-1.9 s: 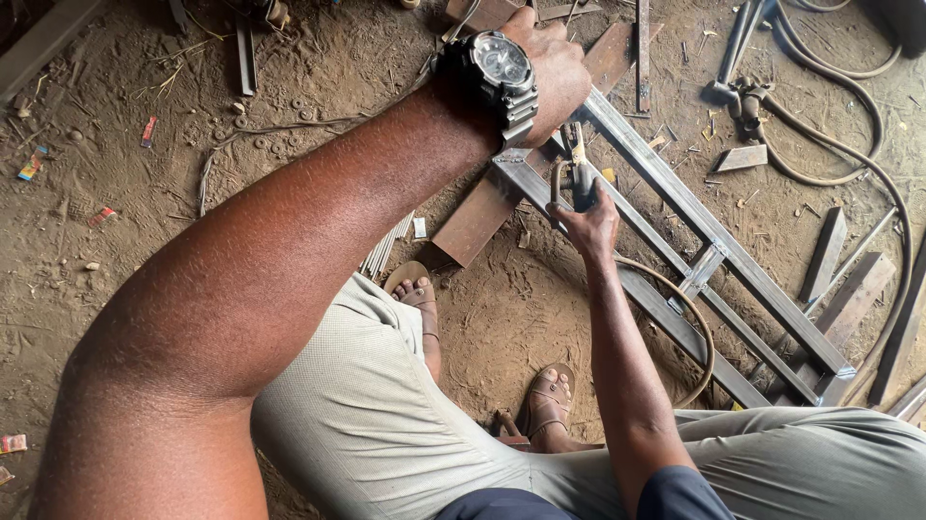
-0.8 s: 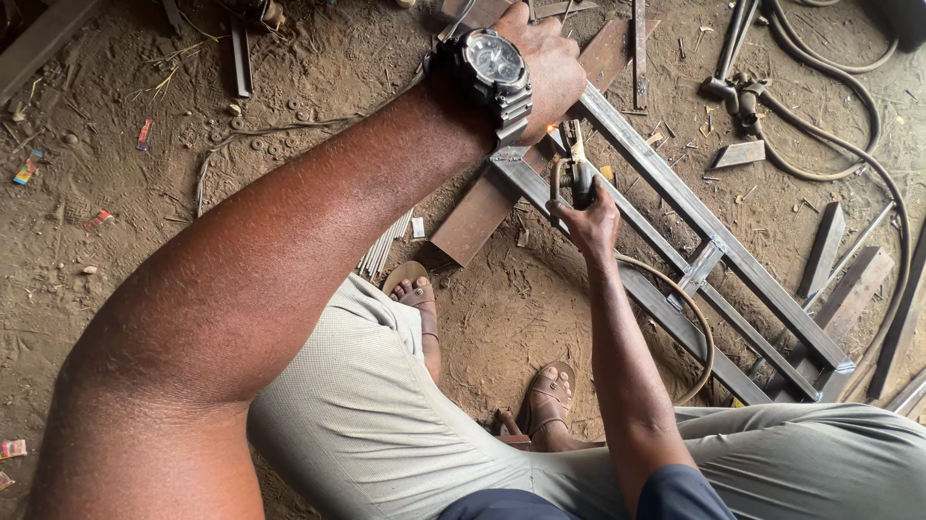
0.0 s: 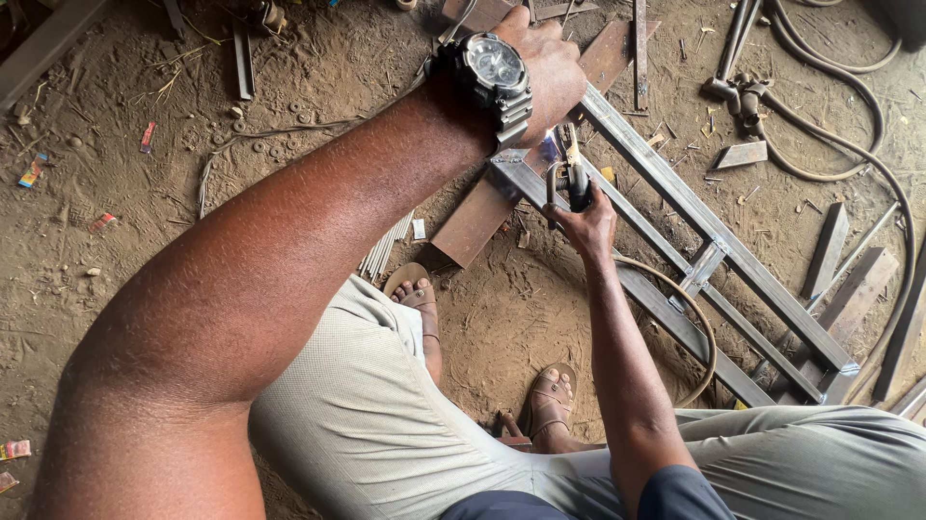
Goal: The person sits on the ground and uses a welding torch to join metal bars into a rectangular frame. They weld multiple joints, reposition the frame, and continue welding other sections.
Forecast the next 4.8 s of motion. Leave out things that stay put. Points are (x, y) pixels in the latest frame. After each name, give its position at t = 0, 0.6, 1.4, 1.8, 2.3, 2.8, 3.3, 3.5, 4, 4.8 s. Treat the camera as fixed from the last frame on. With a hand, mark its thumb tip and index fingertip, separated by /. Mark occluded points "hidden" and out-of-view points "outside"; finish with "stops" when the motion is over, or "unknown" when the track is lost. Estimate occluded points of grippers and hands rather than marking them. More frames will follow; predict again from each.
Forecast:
left hand: (541, 119)/(541, 103) (542, 121)/(542, 102) (561, 112)/(550, 97) (547, 111)/(537, 98) (540, 124)/(539, 98) (539, 120)/(536, 100) (535, 120)/(537, 98) (535, 119)/(540, 96) (539, 120)/(537, 96) (536, 108)/(533, 100)

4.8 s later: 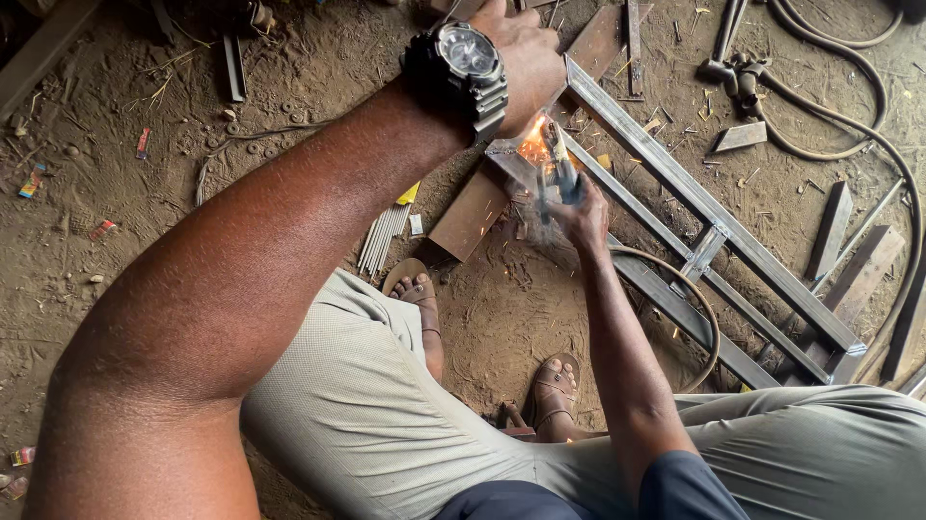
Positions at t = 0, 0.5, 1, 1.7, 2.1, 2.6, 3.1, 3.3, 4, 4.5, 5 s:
rectangular steel frame: (702, 254) (702, 254) (702, 254) (695, 264) (684, 260) (685, 260) (673, 251) (673, 251) (638, 247) (688, 234) (697, 253)
welding electrode holder with cable: (561, 168) (591, 162) (836, 184) outside outside outside outside hidden hidden hidden hidden
left hand: (527, 97)/(523, 89) (492, 116)/(500, 105) (496, 139)/(492, 126) (567, 123)/(577, 105) (586, 157)/(599, 144) (557, 160)/(604, 144) (548, 188)/(563, 180) (563, 202)/(570, 183) (522, 211)/(530, 207) (559, 176)/(571, 163) (613, 142)/(619, 119)
right hand: (540, 199)/(569, 173) (559, 193)/(597, 172) (781, 227)/(837, 221) outside outside outside (710, 496)/(716, 511) (801, 440)/(821, 440) (675, 321)/(673, 318) (735, 322)/(744, 316) (814, 293)/(839, 276)

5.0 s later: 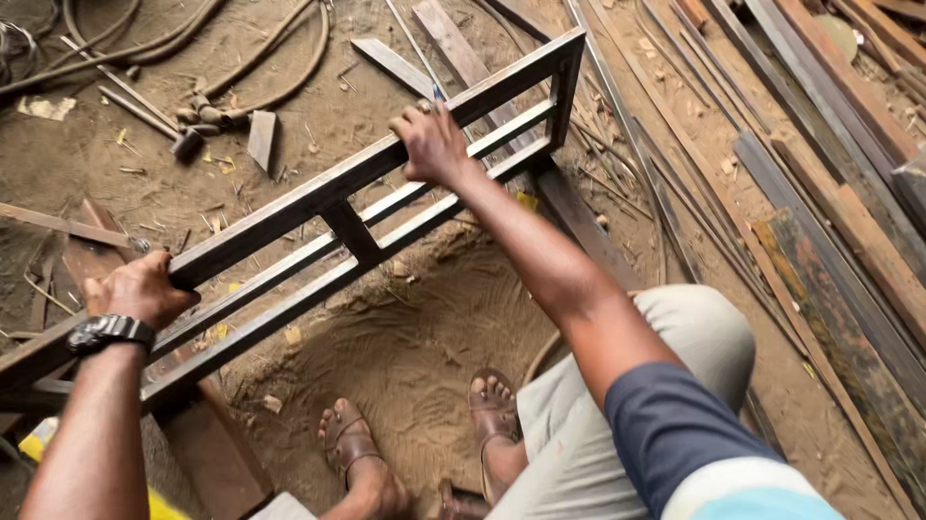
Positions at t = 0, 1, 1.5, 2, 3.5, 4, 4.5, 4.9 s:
left hand: (198, 290)/(175, 278) (251, 259)/(221, 235) (328, 318)/(298, 304) (321, 316)/(294, 297) unknown
right hand: (411, 147)/(396, 123) (462, 245)/(454, 229) (414, 208)/(406, 174) (653, 214)/(664, 196) unknown

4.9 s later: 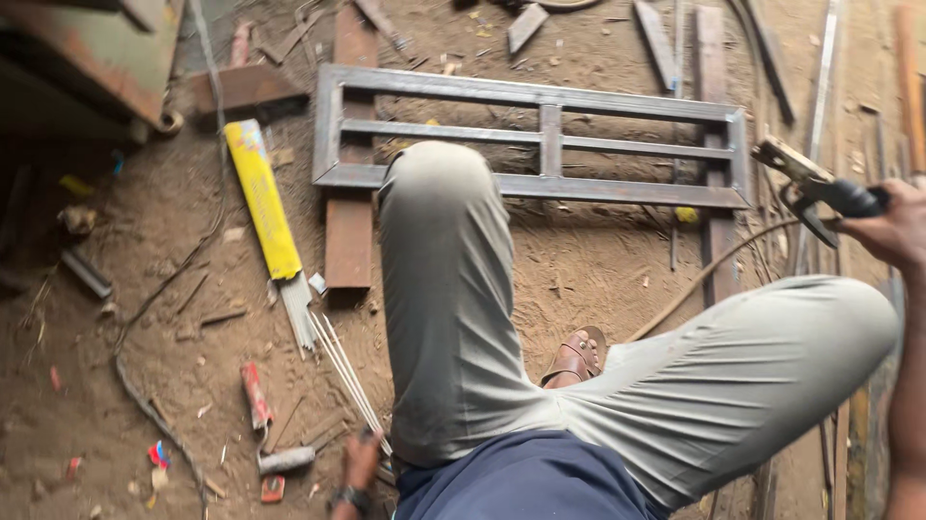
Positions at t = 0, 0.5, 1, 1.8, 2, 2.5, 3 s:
welding electrode holder with cable: (817, 185) (855, 206) (920, 271) (764, 258) (753, 256) (719, 268) (732, 260)
bunch of welding rods: (349, 381) (316, 272) (338, 76) (417, 92) (405, 86) (423, 96) (481, 100)
left hand: (383, 414)/(385, 420) (347, 322)/(345, 311) (279, 115)/(261, 119) (412, 72)/(375, 67) (406, 59)/(369, 62) (389, 69)/(369, 59) (453, 68)/(433, 64)
right hand: (812, 222)/(857, 201) (870, 220)/(880, 191) (915, 303)/outside (770, 248)/(781, 238) (725, 266)/(744, 261) (689, 268)/(735, 265) (699, 276)/(733, 276)

